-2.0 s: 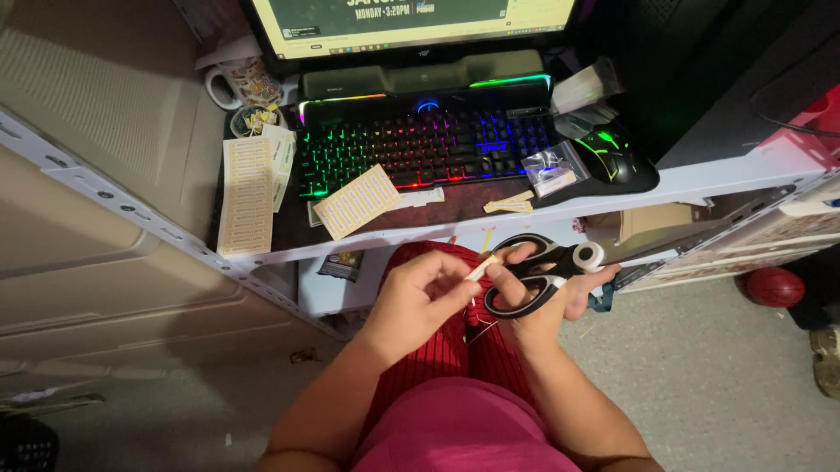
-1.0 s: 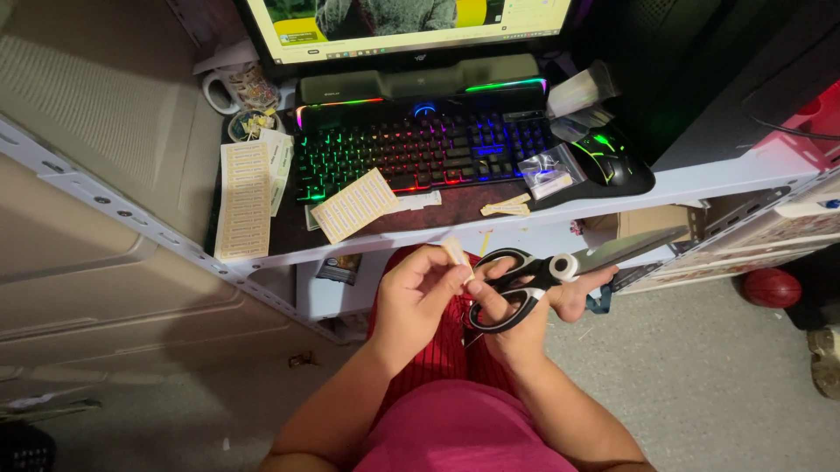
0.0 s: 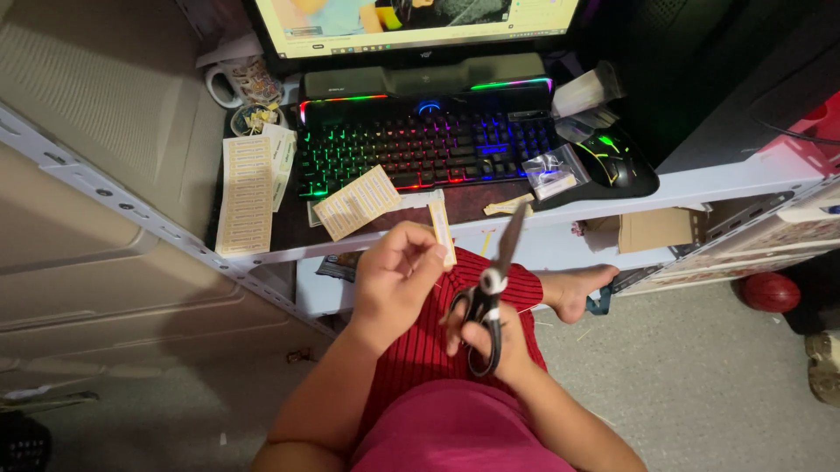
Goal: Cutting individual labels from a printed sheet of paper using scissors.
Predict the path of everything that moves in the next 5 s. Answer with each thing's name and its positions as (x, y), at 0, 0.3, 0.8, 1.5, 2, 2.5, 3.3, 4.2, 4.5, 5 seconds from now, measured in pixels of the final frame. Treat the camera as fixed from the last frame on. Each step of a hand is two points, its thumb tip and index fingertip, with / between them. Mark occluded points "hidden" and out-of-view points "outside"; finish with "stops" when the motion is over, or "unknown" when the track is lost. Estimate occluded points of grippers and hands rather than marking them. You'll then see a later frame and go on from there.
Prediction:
black and white scissors: (491, 286) (471, 307) (475, 300) (498, 264) (480, 286) (470, 287) (472, 309) stops
narrow yellow-bordered label strip: (441, 229) (438, 217) (425, 217) (401, 225) (397, 226) (423, 231) (446, 226) stops
left hand: (438, 249)/(434, 252) (436, 233)/(434, 237) (426, 233)/(424, 241) (406, 238)/(406, 247) (403, 238)/(399, 250) (423, 246)/(418, 251) (444, 242)/(442, 246) stops
right hand: (463, 328)/(455, 324) (469, 358)/(440, 338) (496, 344)/(466, 370) (492, 266)/(530, 276) (452, 329)/(473, 317) (459, 325)/(461, 340) (476, 352)/(461, 360) (477, 356)/(465, 369) stops

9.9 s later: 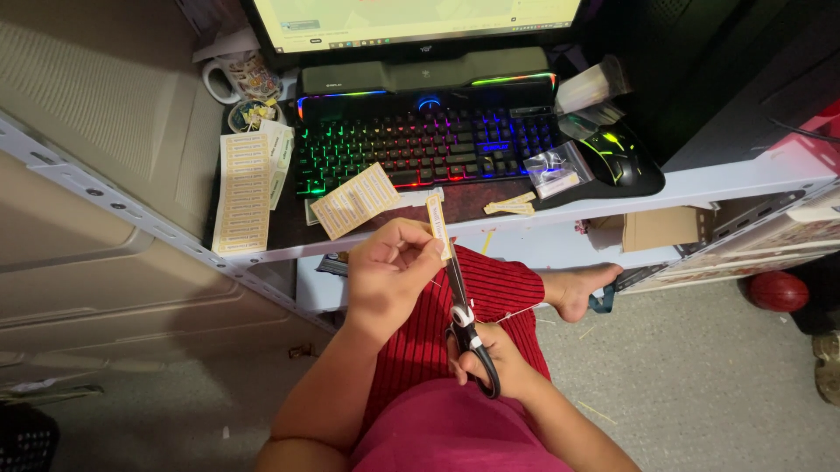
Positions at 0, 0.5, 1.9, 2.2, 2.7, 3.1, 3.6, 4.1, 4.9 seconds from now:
narrow yellow-bordered label strip: (438, 228) (439, 229) (450, 240) (450, 240) (448, 242) (450, 246) (453, 250) stops
left hand: (440, 245)/(435, 251) (441, 244)/(436, 249) (448, 258)/(441, 265) (448, 258)/(442, 267) (445, 248)/(440, 254) (445, 246)/(439, 257) (449, 253)/(443, 265) stops

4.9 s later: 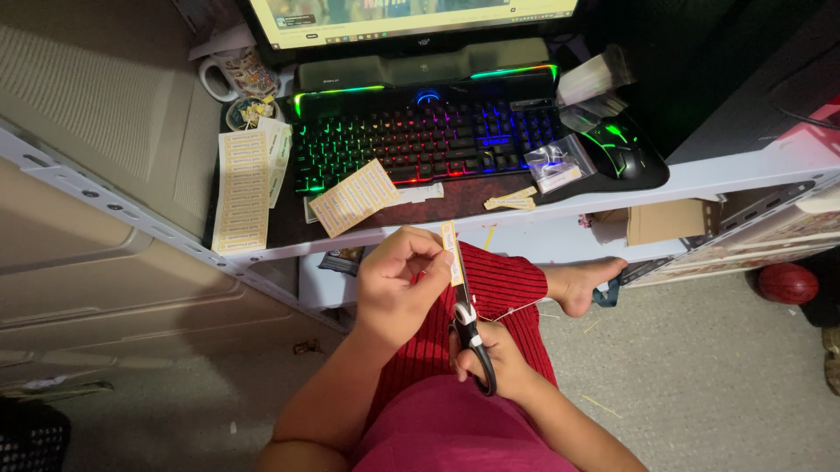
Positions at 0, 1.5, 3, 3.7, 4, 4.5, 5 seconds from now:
narrow yellow-bordered label strip: (453, 253) (455, 265) (453, 267) (452, 268) stops

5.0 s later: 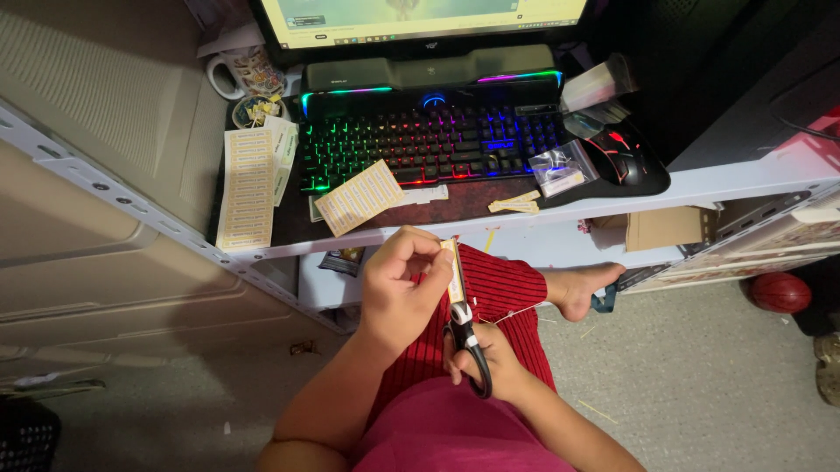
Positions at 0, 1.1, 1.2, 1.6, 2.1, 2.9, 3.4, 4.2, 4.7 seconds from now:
black and white scissors: (461, 313) (484, 239) (495, 229) (501, 227) (524, 233) (520, 234) (447, 304) (523, 250) (545, 256)
narrow yellow-bordered label strip: (451, 270) (408, 255) (416, 267) (422, 268) (424, 263) (405, 257) (403, 257) (424, 289) (428, 264)
left hand: (446, 252)/(439, 263) (411, 246)/(417, 237) (420, 258)/(423, 244) (422, 266)/(435, 255) (435, 263)/(433, 254) (415, 256)/(414, 260) (416, 253)/(410, 263) (438, 295)/(427, 293) (446, 275)/(444, 272)
right hand: (457, 358)/(459, 364) (438, 279)/(435, 263) (439, 269)/(442, 248) (431, 266)/(446, 248) (440, 259)/(459, 243) (442, 271)/(445, 268) (453, 355)/(431, 354) (446, 287)/(457, 272) (449, 277)/(471, 267)

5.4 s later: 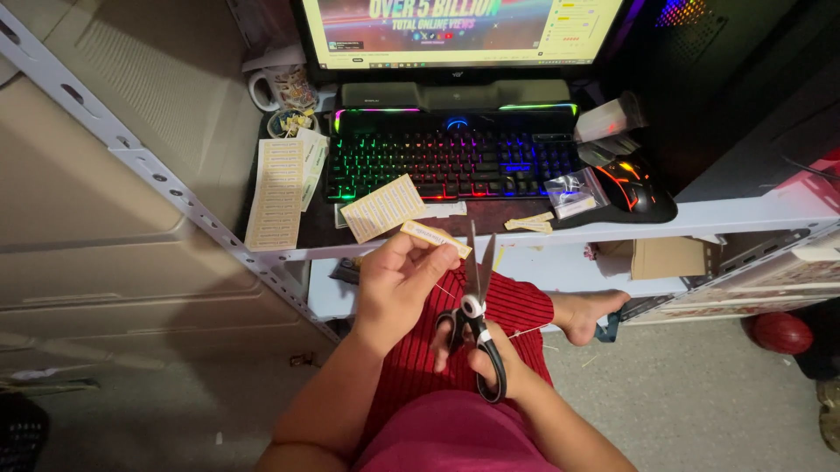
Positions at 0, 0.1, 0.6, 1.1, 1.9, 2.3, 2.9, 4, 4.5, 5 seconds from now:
black and white scissors: (472, 308) (472, 310) (472, 315) (472, 314) (473, 315) (534, 278) (555, 276) (472, 318) stops
narrow yellow-bordered label strip: (436, 239) (436, 239) (438, 243) (438, 245) (439, 247) (456, 269) (456, 295) (450, 262) (449, 271) (449, 273)
left hand: (449, 251)/(450, 242) (450, 250)/(452, 246) (453, 254)/(451, 249) (454, 255)/(451, 250) (453, 259)/(452, 250) (469, 276)/(468, 269) (473, 289)/(471, 281) (456, 256)/(449, 257) (459, 256)/(450, 259) (459, 257)/(451, 265)
right hand: (474, 359)/(441, 340) (477, 359)/(440, 345) (484, 362)/(453, 365) (483, 363)/(457, 366) (483, 362)/(457, 365) (474, 315)/(472, 302) (473, 296)/(491, 286) (476, 366)/(464, 371) (483, 366)/(459, 353) (483, 364)/(466, 369)

